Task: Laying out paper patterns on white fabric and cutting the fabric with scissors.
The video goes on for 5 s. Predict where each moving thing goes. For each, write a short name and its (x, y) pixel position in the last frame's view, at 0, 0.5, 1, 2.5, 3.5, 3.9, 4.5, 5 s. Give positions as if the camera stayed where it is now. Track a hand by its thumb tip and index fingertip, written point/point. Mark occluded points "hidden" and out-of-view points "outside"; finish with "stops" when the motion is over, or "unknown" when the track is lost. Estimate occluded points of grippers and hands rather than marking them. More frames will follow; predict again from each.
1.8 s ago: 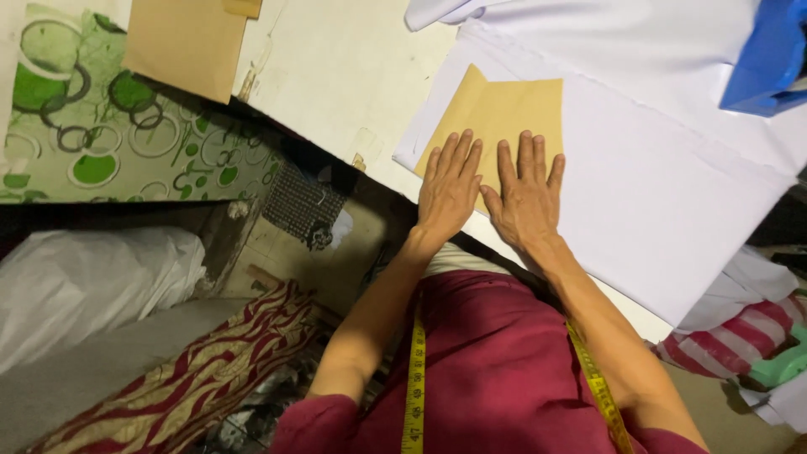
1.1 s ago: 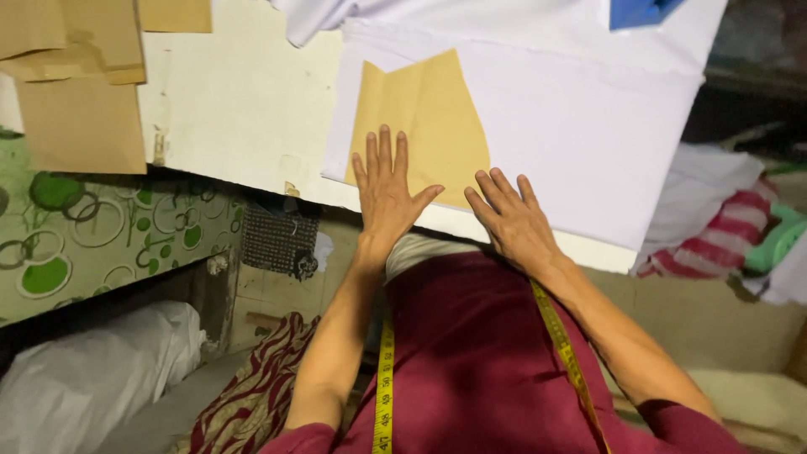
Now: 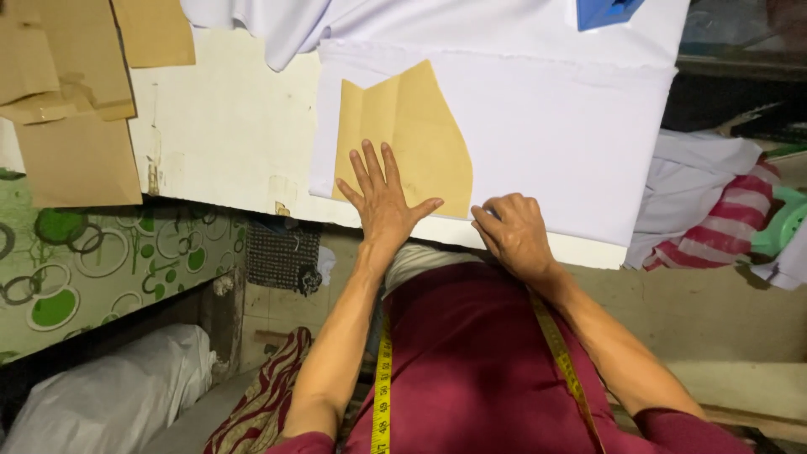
yellow paper sleeve pattern: (403, 145) (405, 142) (405, 143) (398, 145) (241, 125) (193, 133) stops
left hand: (442, 202)/(385, 145) (434, 193)/(385, 146) (435, 193)/(386, 147) (437, 196)/(381, 146) (285, 179)/(299, 152) (418, 185)/(425, 159) (462, 212)/(450, 158) (464, 220)/(448, 156)
right hand: (471, 225)/(470, 212) (474, 215)/(476, 218) (472, 224)/(472, 221) (464, 222)/(470, 217) (467, 221)/(470, 222) (468, 220)/(473, 224) (472, 223)/(477, 224) (522, 215)/(512, 197)

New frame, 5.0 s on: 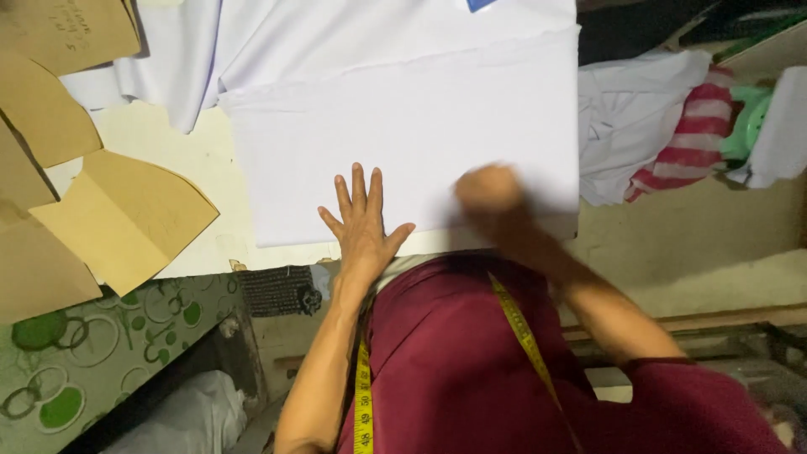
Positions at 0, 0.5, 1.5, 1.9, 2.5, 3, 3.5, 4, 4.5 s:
left hand: (412, 230)/(377, 174) (411, 226)/(375, 170) (412, 227)/(375, 169) (414, 229)/(374, 170) (332, 166)/(330, 137) (261, 106)/(257, 109) (253, 96)/(246, 101) (395, 123)/(372, 82) (195, 86)/(200, 94)
right hand: (468, 209)/(453, 194) (581, 33)/(560, 42) (606, 41)/(616, 47) (578, 58)/(602, 28) (386, 217)/(380, 169) (387, 220)/(378, 173) (388, 221)/(380, 174) (394, 218)/(385, 176) (386, 222)/(379, 174)

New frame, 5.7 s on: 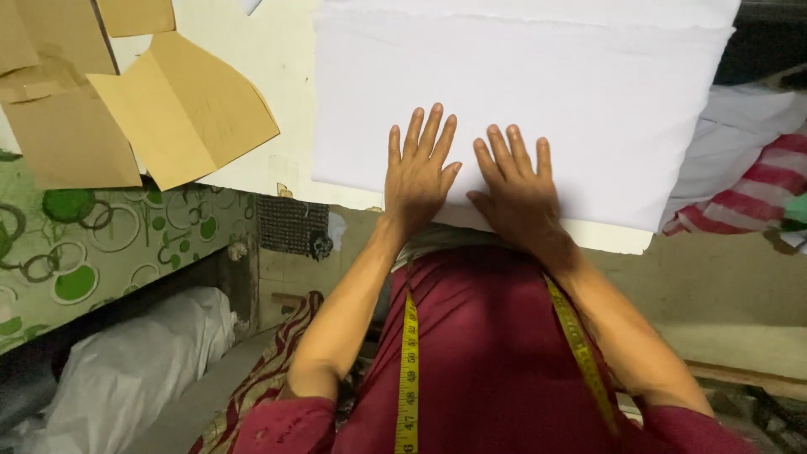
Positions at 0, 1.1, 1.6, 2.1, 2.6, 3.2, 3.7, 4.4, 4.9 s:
large white fabric: (517, 82) (516, 60) (505, 55) (494, 43) (508, 45) (507, 39) (512, 44) (624, 85) (611, 119)
left hand: (461, 162)/(455, 119) (468, 208)/(462, 206) (464, 209)/(465, 207) (456, 202)/(465, 204) (463, 199)/(467, 200) (447, 206)/(454, 210) (461, 237)/(461, 202) (465, 229)/(456, 202) (465, 230)/(456, 195)
right hand: (470, 196)/(474, 141) (468, 208)/(469, 198) (586, 67)/(651, 15) outside outside (368, 21)/(339, 4) (360, 21)/(331, 27) (774, 142)/(768, 132) (702, 189)/(702, 181)

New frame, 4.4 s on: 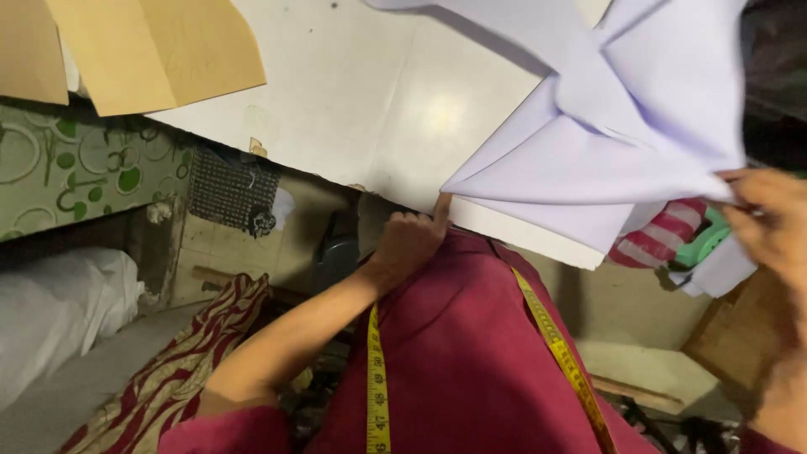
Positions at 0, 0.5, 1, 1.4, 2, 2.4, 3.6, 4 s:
large white fabric: (618, 113) (605, 141) (611, 129) (598, 145) (593, 141) (599, 145) (601, 138) (623, 132)
left hand: (449, 221)/(446, 192) (450, 222)/(451, 183) (446, 221)/(449, 189) (446, 216)/(454, 187) (454, 218)/(457, 188) (453, 207)/(462, 184) (474, 193)/(471, 188) (491, 185)/(490, 183)
right hand: (722, 188)/(718, 179) (659, 219)/(662, 211) (565, 171)/(557, 147) (563, 133)/(560, 138) (578, 220)/(583, 232) (591, 214)/(592, 228) (559, 244)/(585, 222) (562, 235)/(587, 223)

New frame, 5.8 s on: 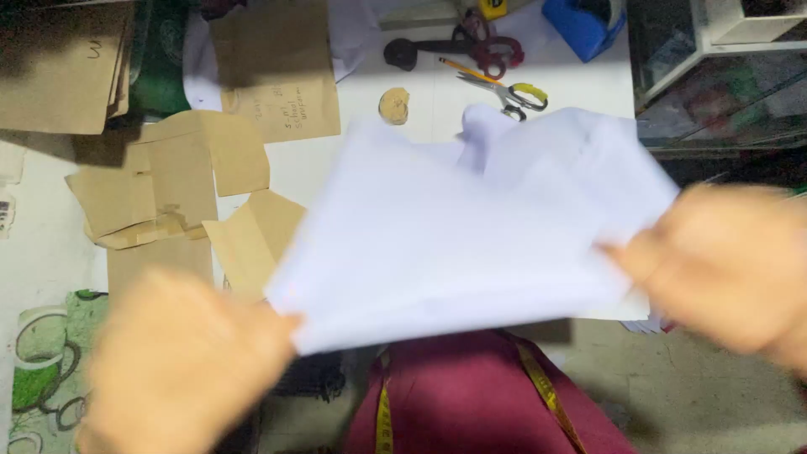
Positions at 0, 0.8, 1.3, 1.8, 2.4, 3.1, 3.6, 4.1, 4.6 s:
large white fabric: (473, 227) (499, 40) (505, 148) (502, 176) (504, 188) (509, 187) (507, 191) (512, 205) (513, 207)
left hand: (268, 331)/(251, 309) (343, 124)/(345, 126) (392, 252)/(387, 259) (391, 276)/(388, 280) (426, 286)/(436, 254) (454, 279)/(440, 261) (453, 291)/(466, 254) (456, 290)/(468, 254) (460, 288)/(465, 253)
right hand: (628, 227)/(677, 278) (579, 40)/(603, 60) (496, 244)/(499, 244) (492, 271)/(491, 261) (611, 243)/(603, 237) (608, 254)/(614, 244) (526, 180)/(531, 164) (512, 246)/(511, 257) (498, 280)/(504, 292)

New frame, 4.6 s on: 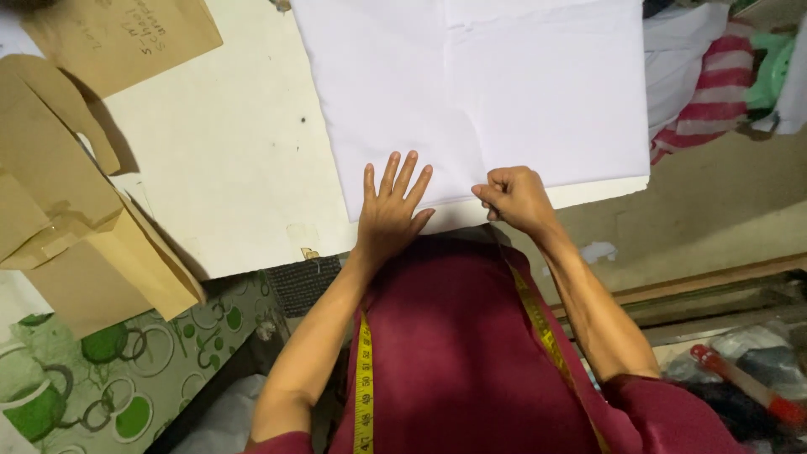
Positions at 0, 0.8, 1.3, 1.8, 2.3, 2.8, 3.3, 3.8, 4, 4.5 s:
left hand: (435, 209)/(433, 169) (432, 210)/(431, 168) (430, 210)/(431, 168) (431, 211)/(430, 168) (429, 208)/(429, 168) (369, 201)/(390, 167) (351, 201)/(327, 173) (372, 200)/(341, 174) (374, 199)/(339, 175) (369, 205)/(366, 176)
right hand: (476, 192)/(486, 206) (463, 190)/(474, 196) (453, 201)/(454, 192) (461, 196)/(470, 196) (463, 193)/(475, 190) (463, 194)/(477, 183) (480, 183)/(497, 165) (494, 190)/(506, 177) (507, 182)/(520, 168) (505, 192)/(519, 185)

